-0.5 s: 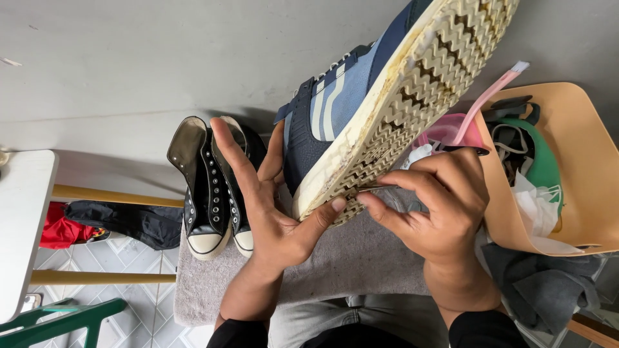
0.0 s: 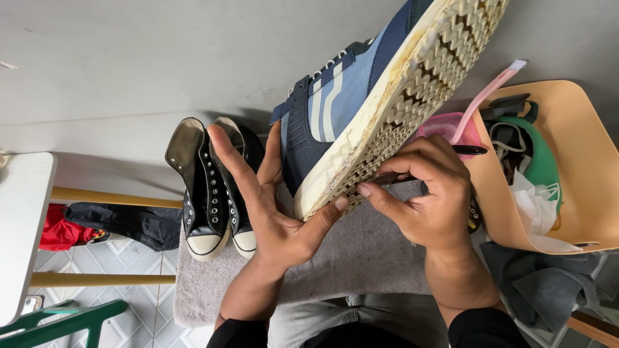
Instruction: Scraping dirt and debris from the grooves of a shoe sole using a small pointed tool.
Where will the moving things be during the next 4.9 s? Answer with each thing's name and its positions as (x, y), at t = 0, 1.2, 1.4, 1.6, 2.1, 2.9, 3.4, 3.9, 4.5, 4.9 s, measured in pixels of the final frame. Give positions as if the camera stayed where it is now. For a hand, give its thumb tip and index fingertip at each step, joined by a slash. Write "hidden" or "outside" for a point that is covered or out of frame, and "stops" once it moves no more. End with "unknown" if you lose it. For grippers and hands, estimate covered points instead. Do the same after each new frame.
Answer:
blue sneaker with cream sole: (387, 102) (415, 108) (416, 108) (416, 104) (407, 103) (406, 105) (404, 102) (421, 98) (428, 97) (431, 106)
black pointed thread snips: (392, 180) (411, 209) (418, 210) (414, 218) (398, 206) (398, 202) (404, 203) (437, 223) (464, 216) (485, 222)
left hand: (342, 198)/(214, 142) (323, 206)/(229, 113) (324, 206)/(227, 114) (329, 206)/(227, 116) (338, 206)/(221, 128) (336, 201)/(235, 117) (328, 200)/(229, 115) (327, 202)/(228, 113) (327, 202)/(239, 108) (325, 204)/(243, 100)
right hand: (360, 181)/(379, 175) (412, 212)/(413, 197) (421, 217)/(428, 202) (412, 220)/(415, 200) (403, 211)/(402, 196) (396, 210)/(400, 190) (394, 199)/(399, 184) (422, 224)/(446, 211) (460, 226)/(469, 214) (461, 213)/(481, 207)

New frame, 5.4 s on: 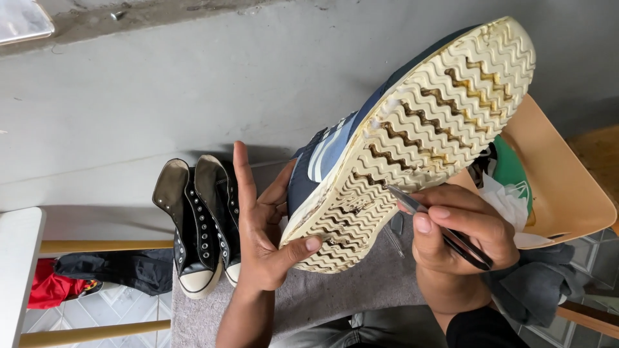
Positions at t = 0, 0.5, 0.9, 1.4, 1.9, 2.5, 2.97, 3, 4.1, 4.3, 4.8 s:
blue sneaker with cream sole: (406, 143) (397, 133) (397, 136) (380, 133) (389, 135) (394, 138) (398, 136) (398, 136) (397, 135) (387, 129) (406, 134)
black pointed thread snips: (440, 228) (416, 230) (423, 229) (419, 223) (447, 208) (450, 205) (456, 211) (456, 212) (445, 212) (481, 212) (431, 209)
left hand: (316, 237)/(233, 147) (323, 238)/(221, 161) (325, 241)/(225, 164) (328, 243)/(212, 181) (326, 247)/(213, 174) (323, 247)/(212, 169) (325, 244)/(213, 164) (326, 244)/(213, 163) (326, 242)/(216, 166) (318, 235)/(208, 163) (343, 246)/(238, 156)
right hand: (424, 217)/(439, 211) (404, 222)/(420, 224) (408, 225)/(430, 218) (401, 211)/(419, 209) (431, 200)/(446, 195) (437, 205)/(446, 194) (446, 204)/(456, 197) (445, 203)/(457, 196) (432, 211)/(441, 201) (473, 200)/(478, 193) (422, 176)/(425, 136)

